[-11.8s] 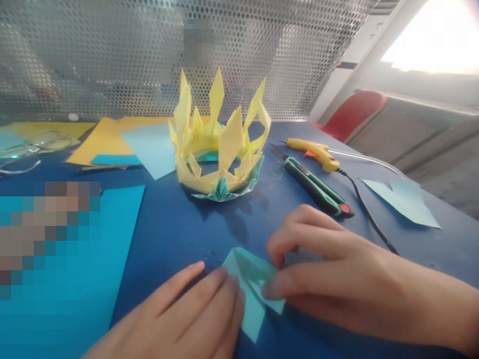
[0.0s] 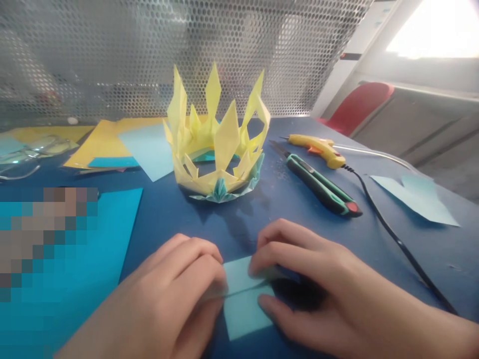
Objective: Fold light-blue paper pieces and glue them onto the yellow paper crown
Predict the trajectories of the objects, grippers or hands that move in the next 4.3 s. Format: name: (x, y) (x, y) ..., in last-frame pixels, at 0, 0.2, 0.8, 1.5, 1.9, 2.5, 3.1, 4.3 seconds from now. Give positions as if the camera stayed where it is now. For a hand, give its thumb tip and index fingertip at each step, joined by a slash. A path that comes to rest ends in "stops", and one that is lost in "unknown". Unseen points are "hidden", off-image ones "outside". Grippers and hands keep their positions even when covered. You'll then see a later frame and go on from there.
small folded light-blue paper: (245, 294) (245, 296) (249, 304) (242, 319) (258, 311) (244, 293) (236, 272) (241, 284)
left hand: (208, 281)/(221, 297) (211, 286)/(218, 304) (213, 282)/(224, 299) (223, 291)/(220, 312) (230, 293)/(180, 333) (219, 281)/(242, 310) (214, 284)/(240, 255) (222, 310)/(235, 294)
right hand: (270, 286)/(256, 279) (263, 287)/(270, 294) (253, 292)/(241, 299) (253, 306)/(218, 312) (275, 276)/(257, 294) (256, 284)/(263, 266) (256, 348)/(274, 292) (266, 279)/(272, 292)

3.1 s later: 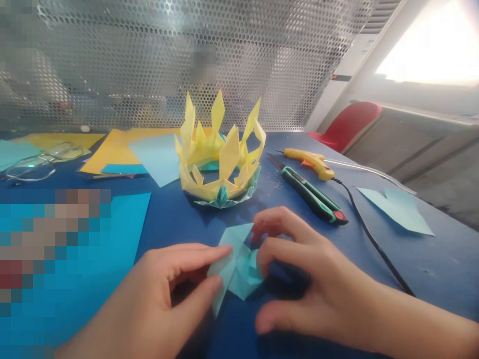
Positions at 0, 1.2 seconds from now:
small folded light-blue paper: (236, 266) (240, 277)
left hand: (218, 276)/(240, 252) (224, 297)/(235, 286)
right hand: (252, 327)/(267, 282) (261, 273)/(266, 284)

